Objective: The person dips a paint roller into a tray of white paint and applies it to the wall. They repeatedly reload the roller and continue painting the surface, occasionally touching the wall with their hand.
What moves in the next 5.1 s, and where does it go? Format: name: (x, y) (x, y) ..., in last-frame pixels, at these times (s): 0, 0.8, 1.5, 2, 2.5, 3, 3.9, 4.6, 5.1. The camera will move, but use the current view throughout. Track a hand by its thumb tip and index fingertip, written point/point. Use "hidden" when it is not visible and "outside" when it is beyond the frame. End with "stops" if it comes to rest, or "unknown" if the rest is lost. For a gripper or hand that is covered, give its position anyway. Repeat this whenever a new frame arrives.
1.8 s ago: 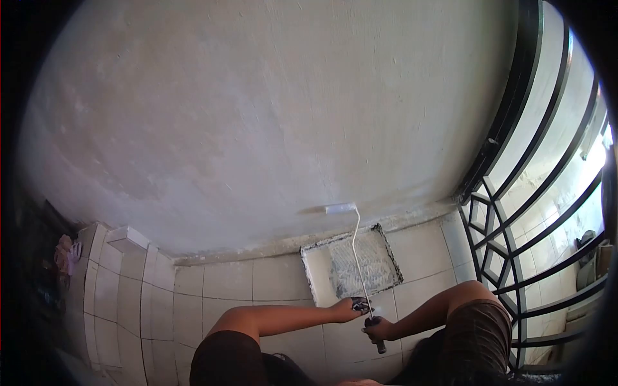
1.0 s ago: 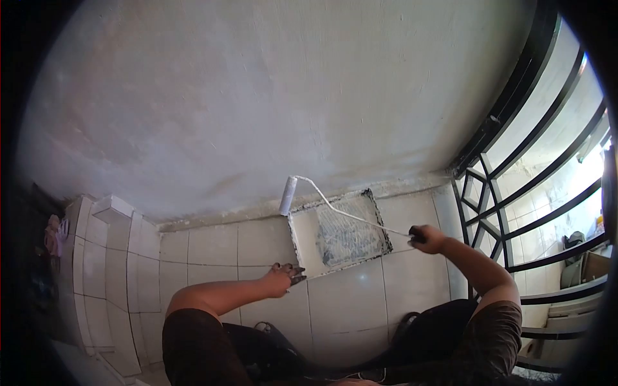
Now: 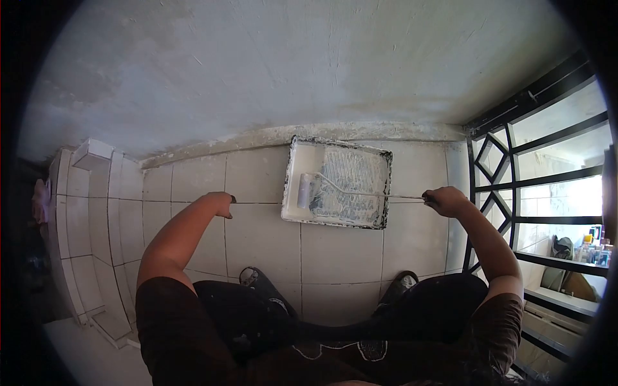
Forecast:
long-handled paint roller: (355, 193) (355, 195) (359, 175) (337, 161) (354, 121) (338, 113) (327, 148) (321, 106) (316, 152)
left hand: (228, 218)/(234, 202) (252, 212)/(256, 201) (283, 215)/(279, 214) (366, 215)/(366, 185) (347, 155)/(347, 156) (332, 142)/(334, 145) (327, 171)/(327, 175) (321, 136)/(327, 141) (318, 173)/(322, 176)
right hand: (429, 204)/(429, 198) (428, 213)/(429, 207) (421, 229)/(416, 231) (391, 234)/(385, 224) (342, 206)/(338, 197) (325, 199)/(324, 190) (324, 230)/(319, 235) (316, 208)/(314, 203) (314, 235)/(310, 241)

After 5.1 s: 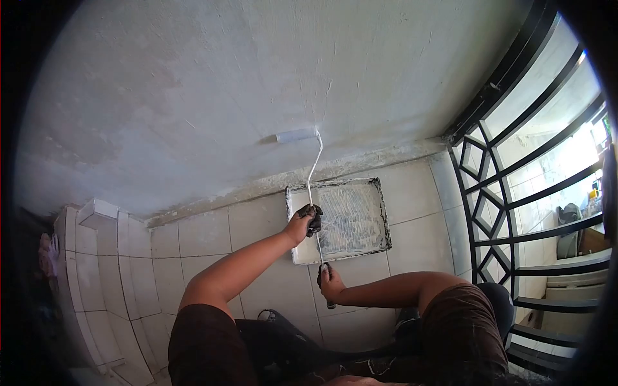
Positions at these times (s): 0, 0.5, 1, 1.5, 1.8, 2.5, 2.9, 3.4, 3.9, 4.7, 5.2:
long-handled paint roller: (310, 193) (324, 159) (322, 187) (318, 197) (319, 168) (314, 196) (308, 211) (317, 135) (315, 203) (338, 128) (320, 119)
left hand: (315, 212)/(319, 214) (326, 187)/(327, 189) (326, 205)/(326, 208) (321, 212)/(323, 213) (321, 187)/(325, 191) (316, 209)/(318, 212) (310, 218)/(313, 221) (318, 158)/(323, 163) (320, 212)/(323, 217) (338, 151)/(339, 159) (325, 146)/(328, 148)
right hand: (322, 269)/(320, 275) (326, 245)/(323, 238) (330, 261)/(327, 262) (328, 266)/(327, 269) (329, 246)/(329, 237) (323, 270)/(322, 272) (319, 274)/(318, 280) (322, 228)/(324, 216) (327, 271)/(324, 279) (323, 225)/(322, 217) (326, 216)/(325, 208)

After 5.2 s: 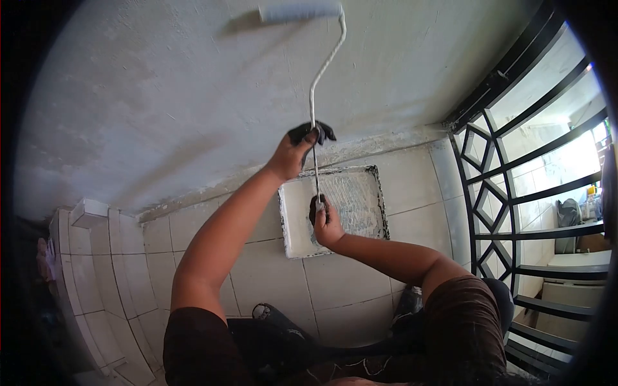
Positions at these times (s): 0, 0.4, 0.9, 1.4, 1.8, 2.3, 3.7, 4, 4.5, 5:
long-handled paint roller: (312, 104) (318, 186) (317, 190) (325, 121) (323, 192) (323, 187) (328, 204) (351, 190) (359, 197) (353, 228)
left hand: (316, 135)/(321, 137) (323, 198)/(324, 205) (324, 202)/(323, 208) (331, 151)/(330, 155) (331, 206)/(325, 213) (330, 202)/(328, 207) (321, 239)/(318, 242) (288, 245)/(291, 241) (280, 240)/(276, 231) (285, 250)/(280, 242)
right hand: (319, 209)/(318, 200) (331, 259)/(329, 261) (330, 263)/(329, 269) (329, 223)/(331, 212) (337, 262)/(335, 269) (337, 259)/(335, 263) (352, 257)/(351, 268) (400, 236)/(400, 246) (430, 225)/(431, 211) (423, 226)/(424, 220)

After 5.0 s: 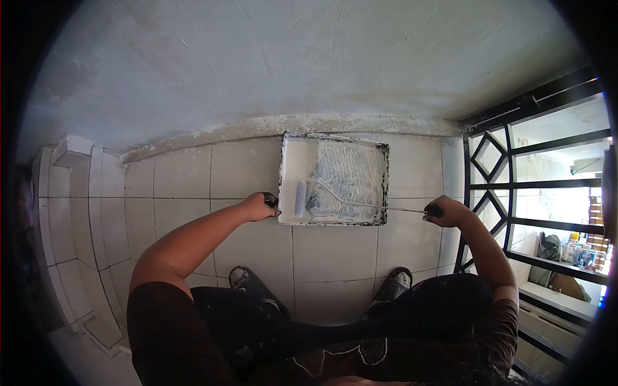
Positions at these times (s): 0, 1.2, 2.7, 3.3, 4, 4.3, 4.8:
long-handled paint roller: (355, 205) (353, 185) (365, 162) (349, 160) (348, 166) (357, 158) (357, 164)
left hand: (279, 214)/(274, 204) (277, 217)/(274, 211) (372, 182)/(369, 180) (350, 176)/(347, 173) (349, 175)/(347, 174) (355, 172)/(354, 171) (356, 174)/(353, 173)
right hand: (427, 219)/(429, 213) (429, 205)/(430, 201) (379, 244)/(378, 249) (347, 236)/(348, 242) (351, 237)/(350, 243) (354, 239)/(352, 243) (357, 238)/(356, 242)

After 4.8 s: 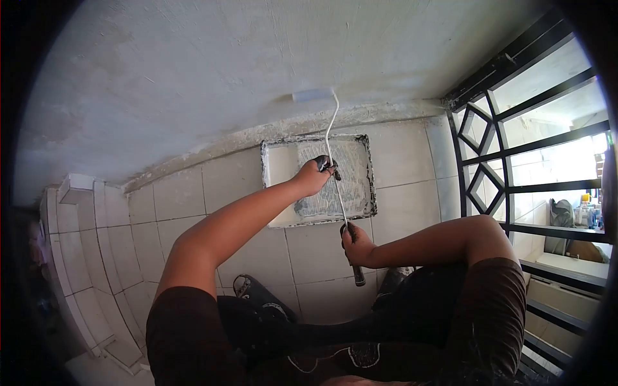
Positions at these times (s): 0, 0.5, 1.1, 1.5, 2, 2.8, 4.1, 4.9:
long-handled paint roller: (331, 159) (322, 161) (316, 113) (307, 118) (307, 172) (317, 101) (338, 109) (313, 128)
left hand: (333, 169)/(330, 168) (325, 171)/(325, 171) (317, 149)/(316, 144) (309, 145)/(308, 143) (311, 173)/(306, 174) (327, 137)/(330, 129) (181, 177)/(196, 168) unknown
right hand: (342, 232)/(343, 236) (344, 231)/(343, 243) (325, 205)/(324, 215) (318, 211)/(319, 226) (320, 228)/(322, 247) (332, 204)/(330, 203) (373, 194)/(371, 187) (377, 200)/(374, 202)

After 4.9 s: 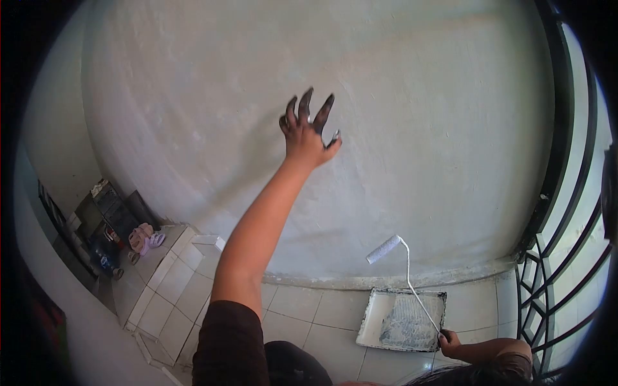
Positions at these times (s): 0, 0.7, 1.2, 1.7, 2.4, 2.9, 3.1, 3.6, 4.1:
long-handled paint roller: (409, 285) (405, 282) (408, 284) (408, 284) (408, 295) (412, 325) (412, 331) (404, 329) (406, 326)
left hand: (336, 134)/(333, 98) (343, 111)/(334, 76) (294, 104)/(271, 81) (279, 111)/(258, 91) (325, 218)/(331, 197) (327, 335)/(329, 330) (319, 343)/(318, 340) (338, 354)/(343, 350) (350, 348)/(352, 343)
right hand: (441, 337)/(439, 339) (437, 336)/(436, 340) (440, 335)/(438, 339) (439, 335)/(436, 337) (448, 338)/(446, 341) (461, 332)/(466, 334) (461, 332)/(467, 332) (452, 328)/(459, 328) (455, 323)/(462, 323)

